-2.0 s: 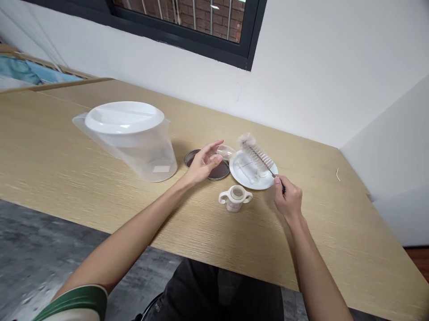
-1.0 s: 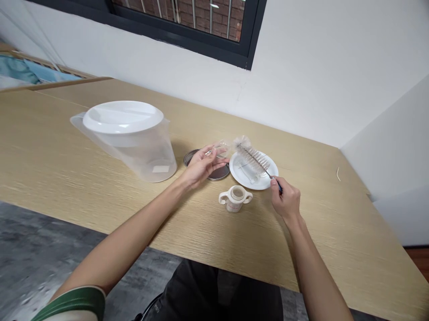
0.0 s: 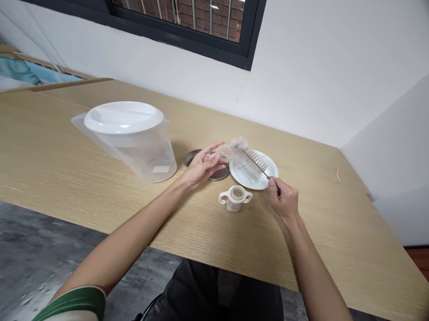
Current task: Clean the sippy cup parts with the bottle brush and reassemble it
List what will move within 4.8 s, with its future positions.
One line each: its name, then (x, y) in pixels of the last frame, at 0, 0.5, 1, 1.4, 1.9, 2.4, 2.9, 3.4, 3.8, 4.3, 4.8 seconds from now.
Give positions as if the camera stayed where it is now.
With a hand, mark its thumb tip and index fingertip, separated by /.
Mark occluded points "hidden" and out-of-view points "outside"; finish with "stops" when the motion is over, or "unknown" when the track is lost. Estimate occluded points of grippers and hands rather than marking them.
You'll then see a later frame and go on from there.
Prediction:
left hand: (222, 157)/(223, 144) (223, 163)/(224, 145) (226, 165)/(223, 146) (227, 166)/(223, 147) (226, 164)/(221, 148) (226, 163)/(220, 147) (226, 165)/(219, 146) (225, 164)/(222, 148) (219, 153)/(224, 155) (224, 162)/(218, 150) (227, 167)/(219, 153)

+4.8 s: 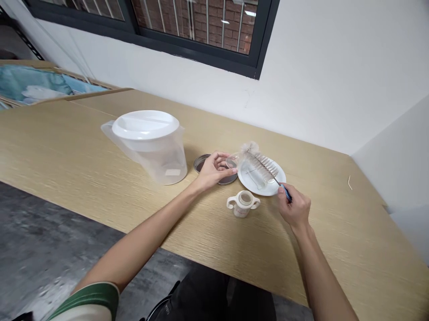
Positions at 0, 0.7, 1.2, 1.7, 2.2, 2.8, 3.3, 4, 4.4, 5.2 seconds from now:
clear plastic cup cap: (234, 160) (237, 163) (232, 157) (236, 161) (237, 162) (236, 160) (234, 157) (229, 150) (232, 158) (233, 158)
left hand: (236, 172)/(228, 158) (237, 173)/(234, 157) (231, 162)/(227, 150) (236, 172)/(231, 151) (235, 172)/(230, 152) (236, 170)/(231, 152) (233, 162)/(233, 155) (230, 157)/(225, 152) (235, 166)/(229, 155) (235, 164)/(230, 153)

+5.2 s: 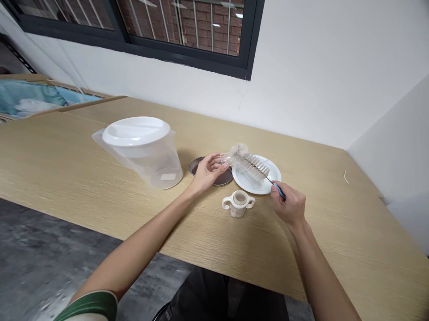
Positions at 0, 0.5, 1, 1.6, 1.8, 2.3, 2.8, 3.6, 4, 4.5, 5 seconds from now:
bottle brush with blue handle: (258, 169) (261, 167) (261, 169) (260, 168) (269, 164) (271, 161) (290, 156) (304, 155) (302, 155) (262, 168) (259, 170)
clear plastic cup cap: (227, 160) (230, 161) (234, 163) (232, 162) (223, 156) (214, 168) (216, 172) (223, 175) stops
white screw ring collar: (265, 176) (265, 176) (265, 176) (265, 176) (265, 176) (265, 176) (265, 176) (265, 171) (268, 158) (235, 154) (231, 156)
left hand: (228, 165)/(223, 155) (229, 169)/(228, 154) (228, 169)/(224, 152) (227, 168)/(224, 150) (223, 162)/(218, 146) (214, 172)/(211, 162) (221, 161)/(220, 164) (265, 182)/(266, 173) (271, 169)/(266, 159) (238, 163)/(234, 150) (234, 164)/(228, 149)
right hand: (274, 188)/(271, 184) (276, 188)/(274, 184) (276, 188)/(273, 184) (276, 187)/(273, 184) (281, 185)/(279, 183) (285, 184)/(282, 183) (299, 180)/(294, 181) (310, 177)/(302, 180) (309, 178)/(301, 180) (280, 186)/(276, 186) (278, 187)/(275, 186)

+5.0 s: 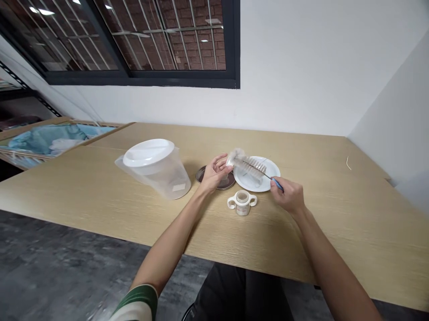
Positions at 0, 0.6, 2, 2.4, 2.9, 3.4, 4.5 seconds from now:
bottle brush with blue handle: (257, 169) (263, 165) (257, 168) (257, 168) (266, 161) (262, 165) (259, 167)

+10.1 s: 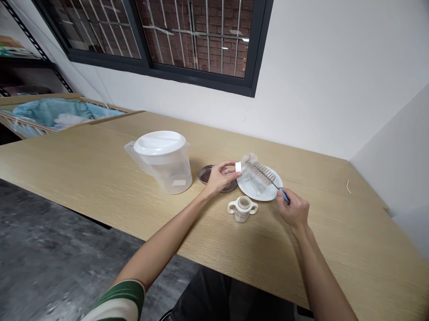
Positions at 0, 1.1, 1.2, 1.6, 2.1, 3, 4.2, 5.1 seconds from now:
bottle brush with blue handle: (265, 176) (265, 176) (265, 176) (265, 177) (268, 175) (271, 172) (285, 167) (287, 185)
white screw ring collar: (239, 167) (237, 168) (238, 168) (238, 168) (235, 162) (227, 172) hidden hidden
left hand: (241, 175)/(236, 164) (241, 176)/(233, 161) (242, 176)/(233, 161) (241, 176)/(231, 160) (234, 165)/(234, 160) (230, 178)/(227, 170) (233, 172)/(225, 180) (239, 177)/(230, 183)
right hand: (280, 193)/(279, 191) (280, 194)/(279, 192) (280, 194)/(278, 192) (279, 193)/(278, 191) (282, 192)/(281, 191) (286, 193)/(285, 191) (296, 187)/(294, 189) (289, 197)/(290, 201)

